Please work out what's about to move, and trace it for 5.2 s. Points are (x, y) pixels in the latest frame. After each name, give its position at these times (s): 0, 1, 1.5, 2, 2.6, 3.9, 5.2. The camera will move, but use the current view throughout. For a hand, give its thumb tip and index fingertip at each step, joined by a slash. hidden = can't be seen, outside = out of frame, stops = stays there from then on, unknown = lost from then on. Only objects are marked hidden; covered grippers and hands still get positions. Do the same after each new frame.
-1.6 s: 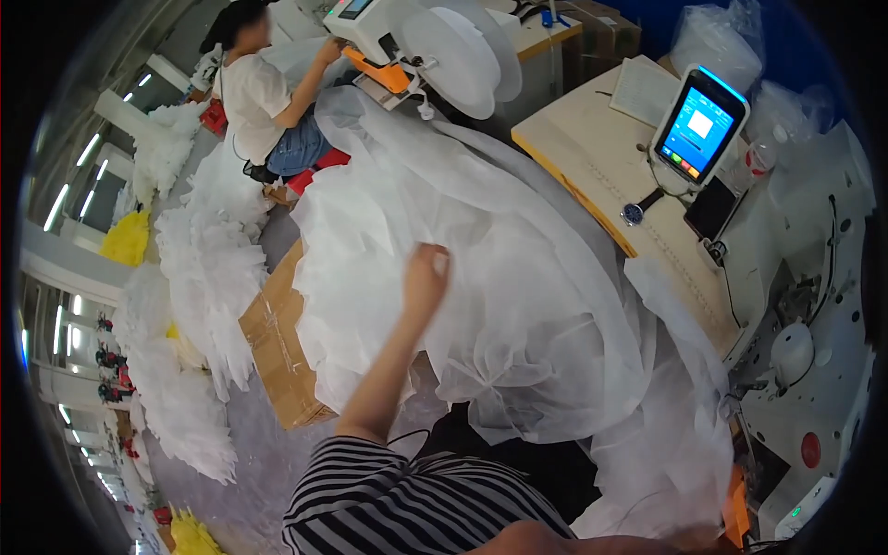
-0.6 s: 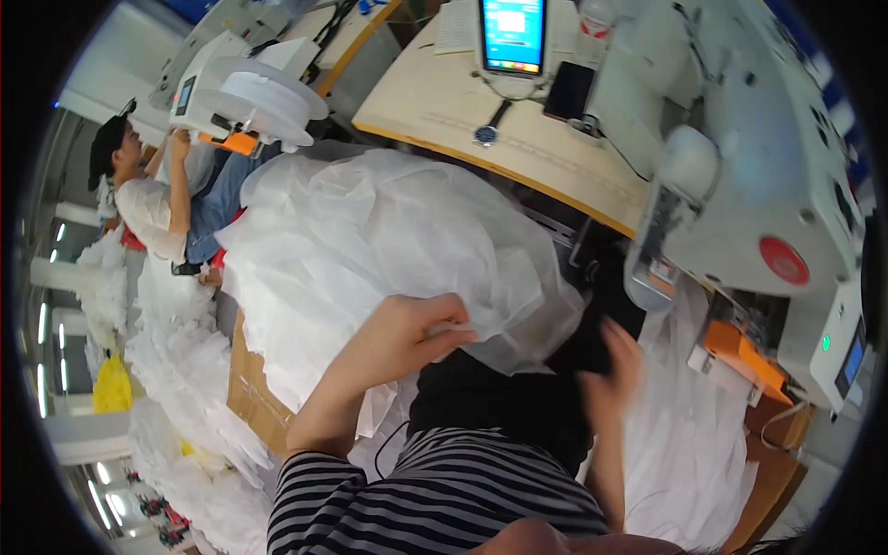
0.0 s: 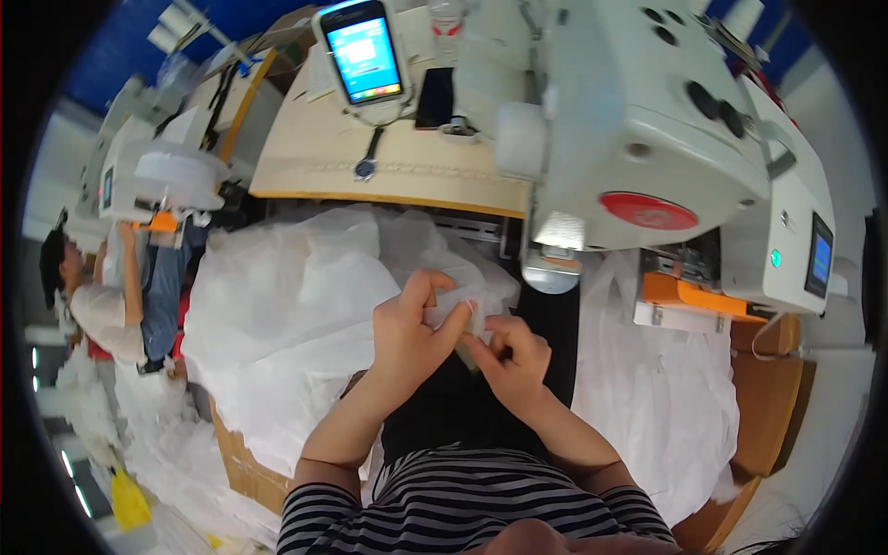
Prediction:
sheer white fabric piece: (423, 277) (476, 308) (481, 295) (473, 290) (480, 300) (503, 326) (521, 292)
left hand: (445, 314)/(446, 286) (461, 274)/(461, 263) (474, 252)/(484, 243) (447, 265)/(455, 255) (400, 265)/(414, 241) (410, 268)/(419, 252) (475, 237)/(477, 231)
right hand: (480, 336)/(492, 327) (592, 300)/(578, 316) (611, 270)/(599, 290) (596, 269)/(615, 267) (600, 278)/(616, 268) (601, 267)/(612, 261) (687, 281)/(695, 280)

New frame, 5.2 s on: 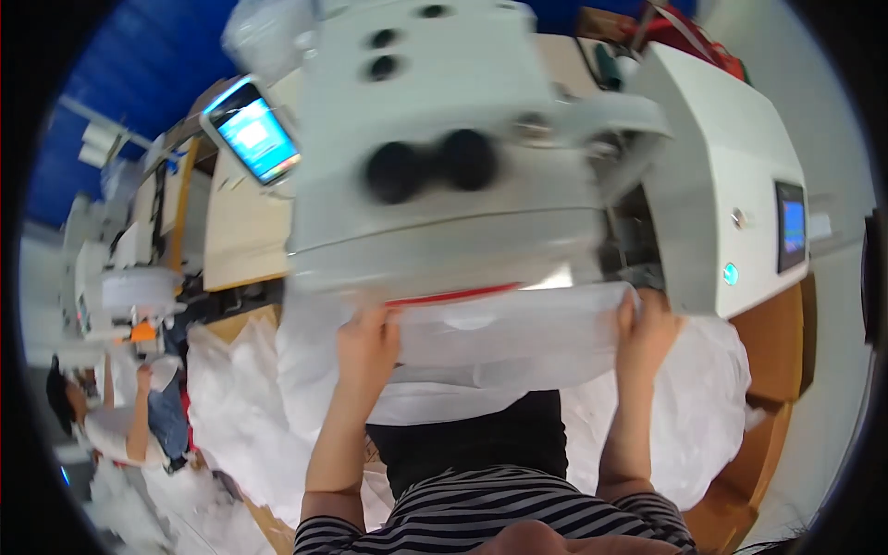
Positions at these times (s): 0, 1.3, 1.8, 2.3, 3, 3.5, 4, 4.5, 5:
sheer white fabric piece: (451, 361) (367, 335) (455, 328) (439, 311) (372, 333) (378, 335) (399, 331) (390, 351) (356, 361)
small thread snips: hidden hidden hidden hidden hidden hidden hidden (530, 372) (465, 378)
left hand: (396, 315)/(396, 310) (300, 316)/(293, 297) (346, 299)/(358, 280) (380, 269)/(380, 269) (528, 362)/(532, 346) (509, 387)/(523, 372) (385, 386)/(393, 366) (325, 350)/(324, 339) (416, 423)/(413, 399)
right hand: (634, 293)/(643, 290) (497, 261)/(510, 237) (583, 290)/(576, 289) (611, 245)/(618, 253) (578, 357)/(582, 351) (497, 165)/(507, 145) (513, 188)/(513, 184) (514, 379)/(519, 367) (450, 376)/(451, 358)

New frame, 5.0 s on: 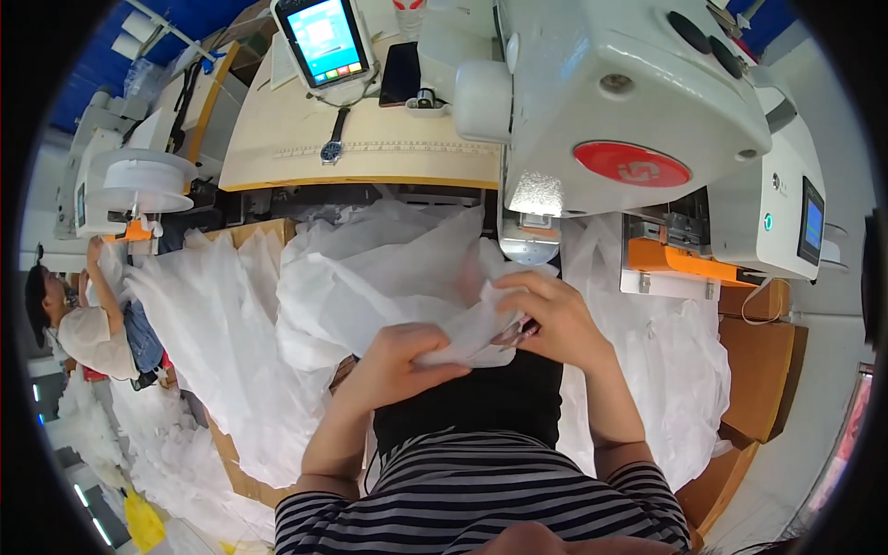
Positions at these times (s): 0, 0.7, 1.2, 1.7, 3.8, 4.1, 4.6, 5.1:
sheer white fabric piece: (395, 291) (387, 287) (395, 284) (395, 283) (402, 280) (409, 286) (406, 278) (421, 262)
small thread snips: (516, 333) (527, 305) (521, 350) (520, 350) (501, 338) (578, 293) hidden hidden
small white fabric tab: hidden (477, 322) (490, 317) (495, 317) (477, 319) (557, 287) hidden hidden
left hand: (448, 376)/(451, 347) (468, 337)/(471, 322) (481, 327)/(479, 322) (489, 330)/(488, 326) (476, 339)/(469, 332) (466, 351)/(461, 346) (424, 304)/(425, 280) (464, 291)/(459, 283)
right hand: (499, 328)/(507, 308) (502, 319)/(499, 324) (508, 321)/(499, 332) (514, 313)/(498, 334) (498, 327)/(489, 318) (558, 293)/(565, 291) (572, 223)/(573, 212) (530, 304)/(533, 301)

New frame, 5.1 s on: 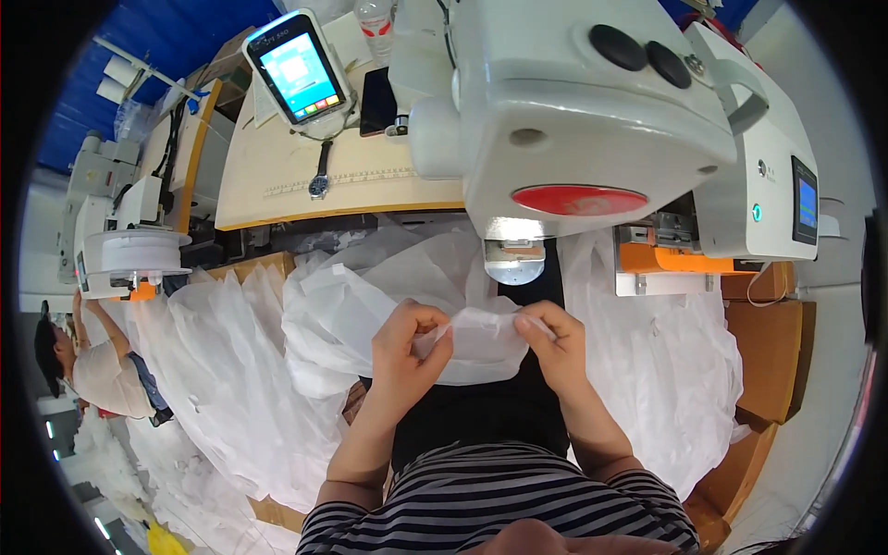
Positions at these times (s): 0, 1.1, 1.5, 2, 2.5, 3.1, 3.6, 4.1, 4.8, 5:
sheer white fabric piece: (402, 302) (404, 306) (435, 319) (387, 321) (412, 303) (435, 292) (636, 337) (673, 380) stops
sheer white fabric piece: hidden hidden hidden hidden (199, 393) (172, 410) (243, 409) (335, 345) (342, 365) (360, 348)
left hand: (446, 326)/(439, 320) (456, 327)/(440, 332) (422, 278)/(420, 274) (390, 292)/(375, 271) (264, 428)/(263, 424) (191, 554)/(191, 553) (569, 421)/(579, 398) (321, 446)/(317, 427) (387, 384)/(368, 375) (476, 377)/(456, 366)
right hand: (512, 329)/(515, 326) (508, 329)/(517, 327) (543, 273)/(544, 285) (567, 250)/(567, 248) (620, 219)/(620, 225) (672, 250)/(676, 255) (689, 364)/(694, 363) (642, 365)/(638, 347) (465, 430)/(444, 421) (499, 327)/(509, 310)

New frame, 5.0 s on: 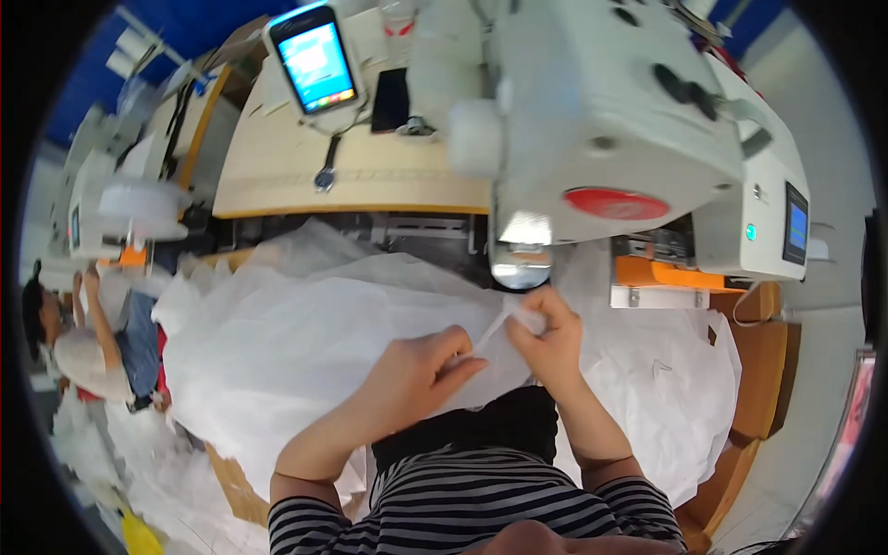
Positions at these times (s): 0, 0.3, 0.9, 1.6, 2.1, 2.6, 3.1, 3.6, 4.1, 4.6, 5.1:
sheer white fabric piece: (361, 340) (377, 306) (412, 310) (384, 307) (546, 280) (545, 229) (509, 236) (435, 233) (538, 225) (525, 198) (495, 236)
left hand: (479, 372)/(459, 361) (458, 286)/(454, 280) (422, 250)/(418, 246) (358, 286)/(358, 259) (429, 263)/(447, 254) (430, 220)/(432, 208) (398, 235)/(405, 231) (344, 238)/(351, 221) (414, 209)/(429, 203) (433, 188)/(434, 185) (407, 236)/(413, 228)
right hand: (500, 327)/(509, 311) (567, 268)/(559, 274) (557, 248)/(564, 255) (555, 255)/(570, 244) (657, 277)/(659, 279) (666, 243)/(694, 243) (572, 210)/(583, 207) (551, 205)/(565, 198) (609, 247)/(606, 245) (646, 203)/(655, 199) (553, 209)/(568, 204)

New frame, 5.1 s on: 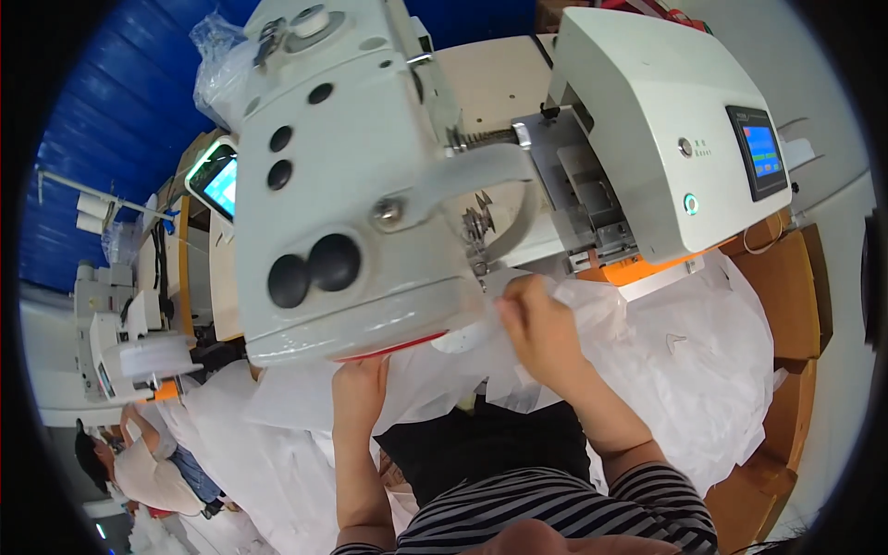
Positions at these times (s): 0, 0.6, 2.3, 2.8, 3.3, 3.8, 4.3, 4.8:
sheer white fabric piece: (437, 375) (385, 379) (413, 340) (488, 302) (513, 313) (599, 364) stops
sheer white fabric piece: hidden hidden (252, 459) (290, 407) (295, 405) (278, 418) (314, 405) (333, 383)
left hand: (378, 361)/(380, 351) (325, 376)/(325, 367) (304, 454)/(304, 453) (250, 451)/(257, 461) (259, 471)/(256, 463) (344, 457)/(345, 444) (313, 434)/(294, 430) (347, 412)/(348, 414)
right hand: (499, 307)/(514, 296) (502, 302)/(511, 290) (643, 223)/(643, 233) (657, 207)/(666, 213) (582, 307)/(578, 295) (459, 392)/(438, 375) (415, 385)/(426, 388) (412, 393)/(404, 380)

